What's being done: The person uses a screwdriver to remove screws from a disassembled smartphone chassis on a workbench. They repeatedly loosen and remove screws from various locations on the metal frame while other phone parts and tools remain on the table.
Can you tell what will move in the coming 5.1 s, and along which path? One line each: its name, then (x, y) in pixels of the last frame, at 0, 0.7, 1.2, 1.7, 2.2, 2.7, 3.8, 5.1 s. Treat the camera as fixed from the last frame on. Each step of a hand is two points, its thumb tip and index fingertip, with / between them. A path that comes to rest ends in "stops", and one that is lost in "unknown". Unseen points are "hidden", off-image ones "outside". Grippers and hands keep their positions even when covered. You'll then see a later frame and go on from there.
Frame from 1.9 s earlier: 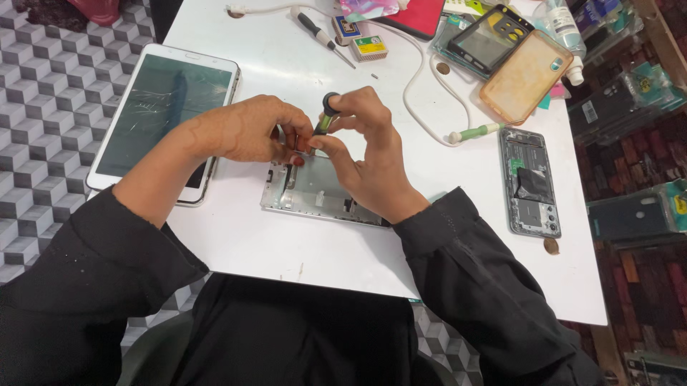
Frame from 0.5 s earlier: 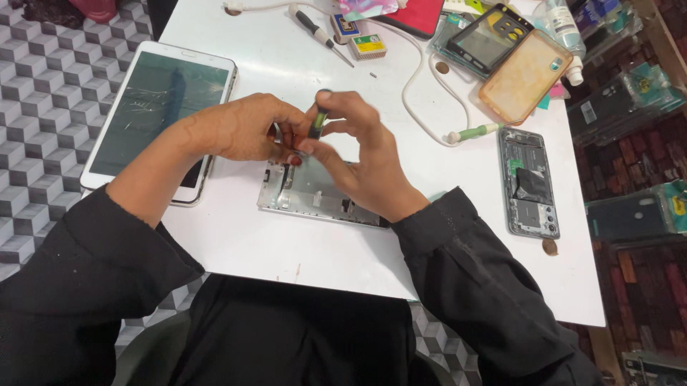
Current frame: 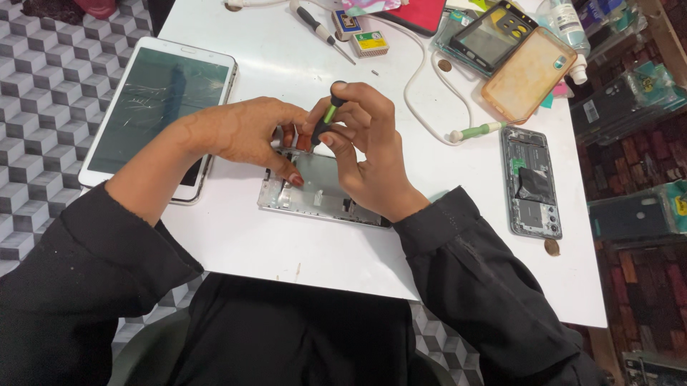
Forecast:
black and green screwdriver: (325, 119) (330, 119) (342, 118) (346, 120) (347, 118) (360, 104) (333, 140) (311, 156)
silver phone chassis: (325, 189) (325, 190) (325, 189) (325, 189) (325, 189) (328, 177) (317, 175) (313, 175)
left hand: (297, 188)/(300, 154) (303, 158)/(303, 156) (296, 118)/(298, 116) (302, 92)/(295, 79) (315, 180)/(323, 134) (321, 175)/(321, 145) (303, 115)/(303, 110) (303, 167)/(305, 157)
right hand: (329, 134)/(342, 94) (331, 130)/(350, 93) (345, 132)/(356, 86) (350, 135)/(358, 88) (349, 133)/(362, 87) (351, 112)/(394, 67) (329, 151)/(358, 113) (310, 169)/(324, 123)

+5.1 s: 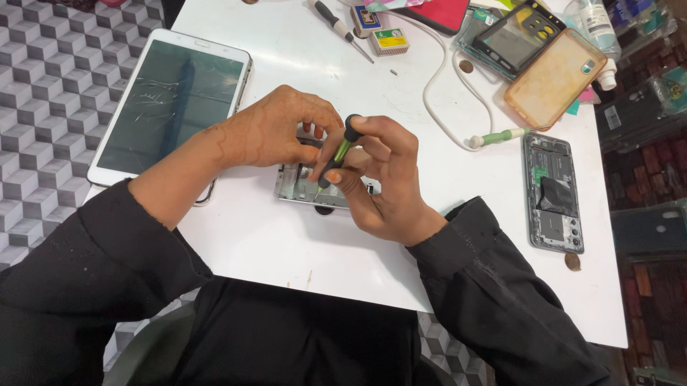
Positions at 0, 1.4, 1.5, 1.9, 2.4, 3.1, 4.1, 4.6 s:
black and green screwdriver: (337, 158) (336, 172) (337, 170) (339, 174) (347, 187) (341, 173) (332, 174) (343, 173)
silver phone chassis: (339, 177) (345, 184) (345, 184) (347, 188) (349, 190) (342, 190) (336, 191) (335, 190)
left hand: (323, 166)/(326, 156) (323, 178)/(340, 155) (317, 176)/(343, 155) (328, 161)/(347, 152) (309, 211)/(357, 180) (315, 210)/(322, 197) (307, 192)/(318, 182) (301, 200)/(321, 191)
right hand: (334, 169)/(355, 124) (331, 188)/(354, 152) (336, 185)/(353, 144) (334, 193)/(355, 153) (354, 195)/(363, 170) (349, 194)/(353, 151) (337, 189)/(346, 147) (346, 183)/(363, 142)

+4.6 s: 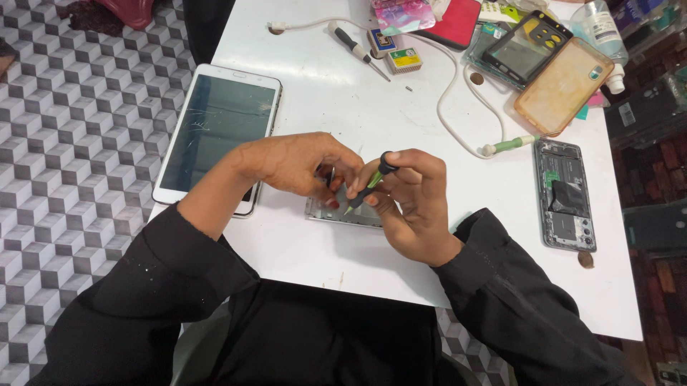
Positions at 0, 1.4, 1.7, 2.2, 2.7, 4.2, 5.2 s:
black and green screwdriver: (370, 186) (431, 148) (415, 182) (416, 185) (391, 219) (401, 213) (397, 211)
left hand: (332, 210)/(350, 201) (344, 111)/(342, 100) (359, 122)/(348, 115) (363, 127)/(351, 121) (364, 226)/(382, 215) (371, 228)/(378, 220) (376, 231)/(375, 222)
right hand: (372, 194)/(388, 159) (424, 157)/(470, 120) (415, 191)/(446, 151) (415, 193)/(445, 161) (377, 246)/(396, 222) (378, 232)/(405, 211) (389, 220)/(411, 201)

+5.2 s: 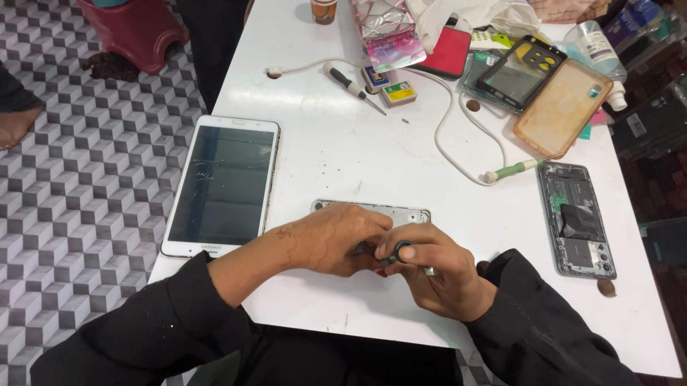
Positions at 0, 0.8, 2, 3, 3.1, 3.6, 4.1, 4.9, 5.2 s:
black and green screwdriver: (394, 255) (393, 249) (400, 247) (413, 235) (413, 234) (424, 232) (407, 242) stops
silver phone chassis: (370, 234) (374, 237) (381, 239) stops
left hand: (378, 271)/(376, 263) (385, 276)/(381, 260) (378, 289)/(378, 251) (385, 279)/(377, 254) (385, 277)/(382, 257) (378, 262)/(382, 256) (374, 255)/(374, 249) (373, 267)/(378, 258) (379, 274)/(378, 260)
right hand: (389, 262)/(405, 249) (393, 260)/(400, 232) (391, 270)/(406, 232) (410, 248)/(430, 214) (410, 248)/(429, 212) (415, 242)/(447, 214) (408, 254)/(418, 222) (408, 253)/(421, 220) (407, 249)/(428, 221)

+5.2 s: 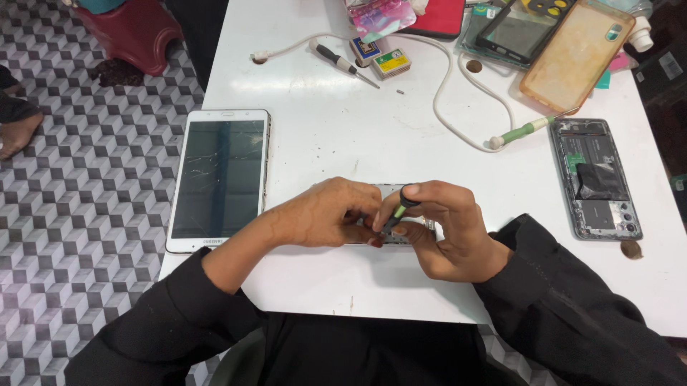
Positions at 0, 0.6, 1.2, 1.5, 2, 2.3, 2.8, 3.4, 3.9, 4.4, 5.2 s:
black and green screwdriver: (397, 213) (403, 209) (419, 193) (404, 204) (409, 197) (411, 193) (416, 196) (414, 195) (415, 192) (422, 200) (417, 197)
left hand: (377, 249)/(376, 235) (375, 237)/(376, 229) (354, 187)/(358, 180) (323, 131)/(308, 144) (325, 145)/(316, 147) (326, 144)/(316, 147) (342, 181)/(308, 157) (340, 138)/(308, 152) (301, 117)/(297, 128) (359, 217)/(356, 186) (267, 185)/(176, 120)
right hand: (401, 222)/(410, 192) (400, 220)/(415, 187) (421, 204)/(438, 166) (409, 211)/(411, 183) (411, 205)/(416, 170) (407, 216)/(422, 164) (412, 214)/(431, 169) (411, 214)/(428, 168) (414, 213)/(430, 163) (412, 220)/(441, 170) (409, 218)/(429, 167)

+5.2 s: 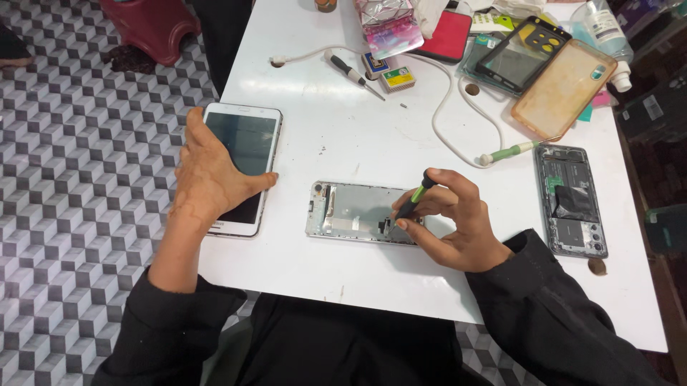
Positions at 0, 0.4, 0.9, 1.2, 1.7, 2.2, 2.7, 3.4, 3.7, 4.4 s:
black and green screwdriver: (414, 199) (413, 198) (412, 201) (411, 199) (413, 198) (412, 200) (411, 197) (425, 187) (420, 190) (416, 192)
silver phone chassis: (366, 213) (366, 213) (366, 213) (366, 213) (366, 213) (366, 213) (369, 216) (373, 202) stops
white tablet with cracked screen: (231, 168) (212, 159) (235, 176) stops
left hand: (273, 179)/(196, 109) (239, 162)/(167, 108) (277, 186)/(202, 116) (281, 188)/(212, 122) (321, 182)/(276, 114) (384, 212)/(388, 181) (374, 253)/(366, 221) (379, 238)/(389, 184) (376, 239)/(389, 188) (378, 242)/(389, 190)
right hand: (404, 220)/(428, 172) (403, 221)/(426, 171) (403, 222)/(424, 174) (402, 222)/(424, 171) (404, 221)/(427, 170) (405, 227)/(424, 167) (402, 227)/(426, 166) (409, 210)/(445, 160) (405, 218)/(437, 163) (405, 219)/(430, 166)

